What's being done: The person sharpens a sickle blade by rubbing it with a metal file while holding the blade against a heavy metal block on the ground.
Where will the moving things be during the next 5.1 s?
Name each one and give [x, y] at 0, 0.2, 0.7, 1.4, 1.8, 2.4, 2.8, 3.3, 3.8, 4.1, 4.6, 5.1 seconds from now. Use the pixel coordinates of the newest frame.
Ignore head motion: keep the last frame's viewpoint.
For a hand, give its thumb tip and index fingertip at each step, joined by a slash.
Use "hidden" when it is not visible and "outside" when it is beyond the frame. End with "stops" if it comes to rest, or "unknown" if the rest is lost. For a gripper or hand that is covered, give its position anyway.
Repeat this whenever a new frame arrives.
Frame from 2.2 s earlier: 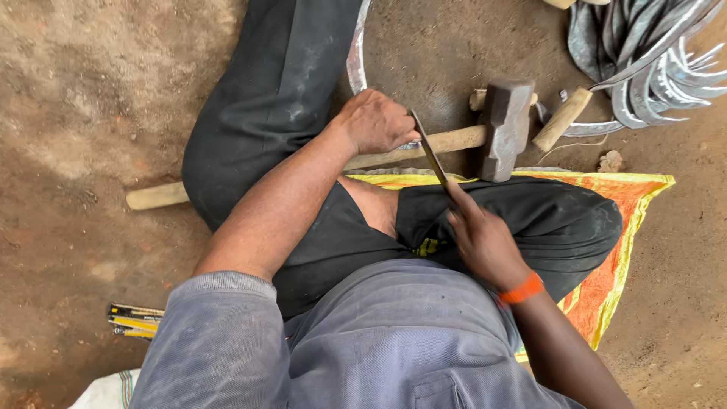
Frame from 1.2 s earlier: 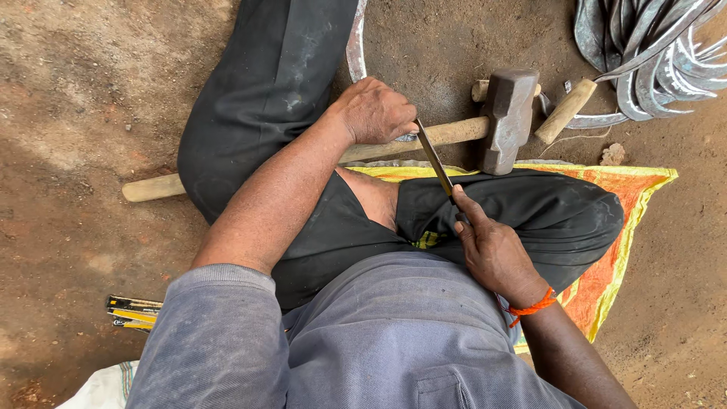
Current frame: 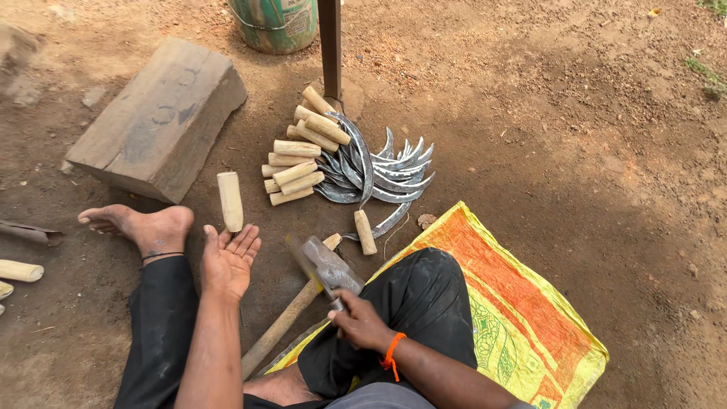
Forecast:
sickle with wooden handle: [235, 234] [191, 239] [304, 308] [240, 376] [248, 376] [247, 368] [251, 369] [256, 357] [266, 373] [267, 373] [152, 316] outside
flat metal file with wooden handle: [320, 281] [389, 260] [366, 238] [298, 292] [301, 332] [289, 291] [294, 301] [275, 380] [256, 311] [263, 338] [295, 289] [303, 288]
left hand: [206, 228]/[237, 224] [144, 276]/[177, 245] [277, 356]/[277, 332] outside outside outside/[260, 404] outside/[265, 403] outside/[262, 392] outside outside [173, 402]/[148, 377] outside
right hand: [331, 310]/[330, 294] [361, 296]/[367, 268] [354, 254]/[357, 235] [329, 277]/[317, 253] [331, 305]/[315, 282] [327, 292]/[312, 275] [331, 301]/[317, 289] [323, 345]/[297, 333] [313, 312]/[294, 299] [312, 326]/[293, 321] [312, 291]/[309, 275] [318, 288]/[315, 273]

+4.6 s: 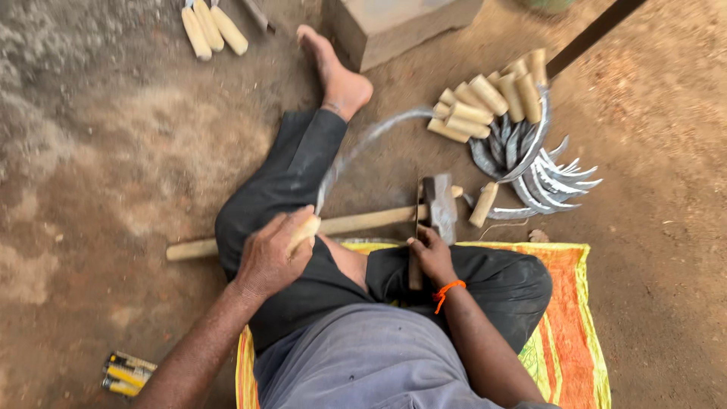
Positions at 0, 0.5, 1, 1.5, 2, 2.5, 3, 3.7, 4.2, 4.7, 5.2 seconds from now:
sickle with wooden handle: [338, 166] outside outside [415, 215] [437, 257] [433, 277] [434, 278] [416, 290] [413, 281] [377, 183] [372, 221]
flat metal file with wooden handle: [417, 231] [424, 235] [417, 252] [410, 231] [410, 231] [410, 231] [410, 231] [410, 231] [410, 231] [415, 242] [482, 267]
left hand: [308, 236]/[308, 205] outside [449, 11]/outside [391, 248]/[391, 227] [396, 265]/[392, 212] [402, 288]/[405, 246] [400, 287]/[409, 245] [413, 231]/[417, 224] [407, 226]/[403, 228] [359, 157]/[399, 175] [410, 237]/[401, 238]
right hand: [412, 243]/[416, 229] [418, 245]/[423, 232] [414, 250]/[422, 237] [436, 252]/[431, 237] [479, 351]/[475, 313] [480, 369]/[480, 330] [478, 371]/[483, 332] [494, 358]/[469, 335] [490, 349]/[464, 327] [414, 250]/[429, 236] [471, 291]/[478, 276]

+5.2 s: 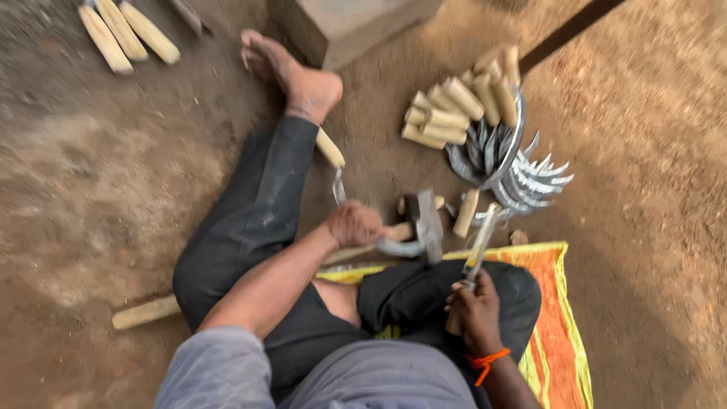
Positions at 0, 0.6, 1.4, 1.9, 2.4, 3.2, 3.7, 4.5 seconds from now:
flat metal file with wooden handle: [473, 266] [427, 251] [383, 221] [395, 238] [396, 234] [396, 233] [401, 240] [396, 235]
right hand: [454, 280]/[461, 262] [462, 302]/[465, 265] [422, 270]/[414, 242] [427, 281]/[417, 254] [426, 265]/[419, 243] [429, 270]/[423, 253] [434, 278]/[425, 253] [433, 279]/[426, 253]

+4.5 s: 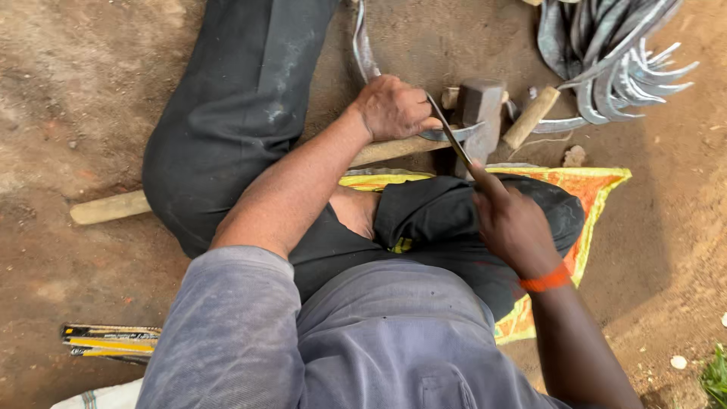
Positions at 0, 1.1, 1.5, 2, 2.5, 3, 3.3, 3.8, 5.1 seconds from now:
flat metal file with wooden handle: [466, 161] [472, 175] [471, 169] [449, 145] [458, 167] [472, 187] [457, 149] [456, 150] [475, 192]
right hand: [476, 204]/[475, 171] [475, 214]/[475, 176] [481, 213]/[480, 177] [464, 190]/[464, 157] [470, 207]/[472, 170] [476, 218]/[476, 182] [470, 193]/[472, 162] [468, 197]/[471, 159] [479, 224]/[478, 185]

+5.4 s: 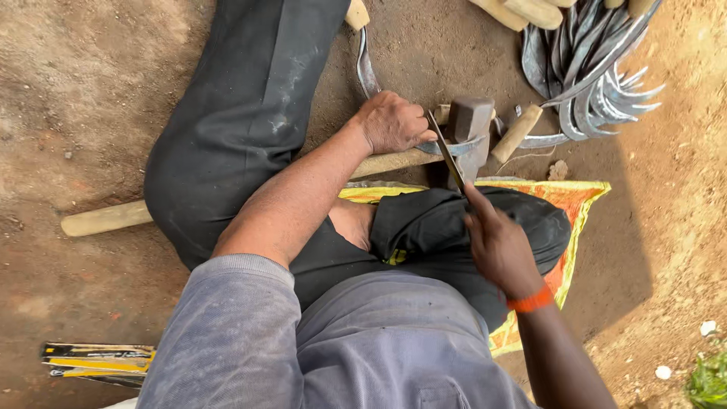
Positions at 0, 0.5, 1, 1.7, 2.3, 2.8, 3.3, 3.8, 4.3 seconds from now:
sickle with wooden handle: [373, 93] [386, 85] [374, 90] [365, 89] [365, 85] [368, 93] [371, 90] [368, 81] [370, 87]
flat metal file with wooden handle: [458, 177] [473, 183] [446, 150] [459, 177] [441, 143] [445, 147] [468, 187] [454, 159] [441, 139]
right hand: [469, 218]/[471, 183] [475, 217]/[477, 183] [461, 197]/[462, 166] [471, 222]/[470, 186] [459, 196]/[460, 163] [457, 187]/[457, 153] [469, 213]/[469, 175] [464, 207]/[467, 176] [455, 188]/[457, 153]

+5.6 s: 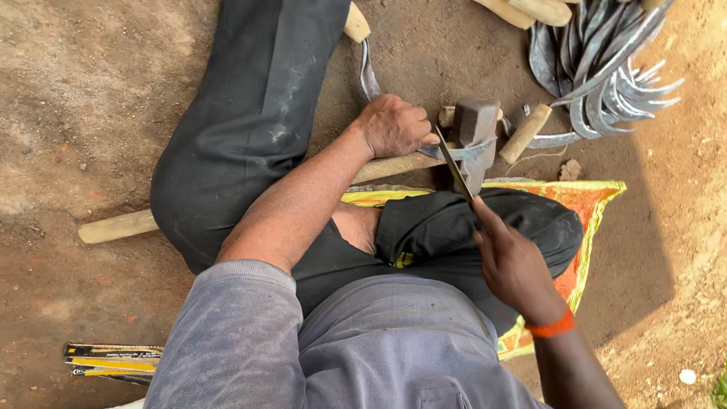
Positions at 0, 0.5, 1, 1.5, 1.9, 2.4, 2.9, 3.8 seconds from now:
flat metal file with wooden handle: [467, 193] [461, 172] [453, 170] [455, 160] [452, 151] [450, 154] [466, 188] [454, 159]
right hand: [471, 220]/[472, 182] [469, 215]/[470, 181] [464, 207]/[465, 177] [464, 199]/[464, 164] [464, 198]/[466, 165] [465, 201]/[468, 166] [474, 216]/[473, 180] [459, 201]/[460, 166]

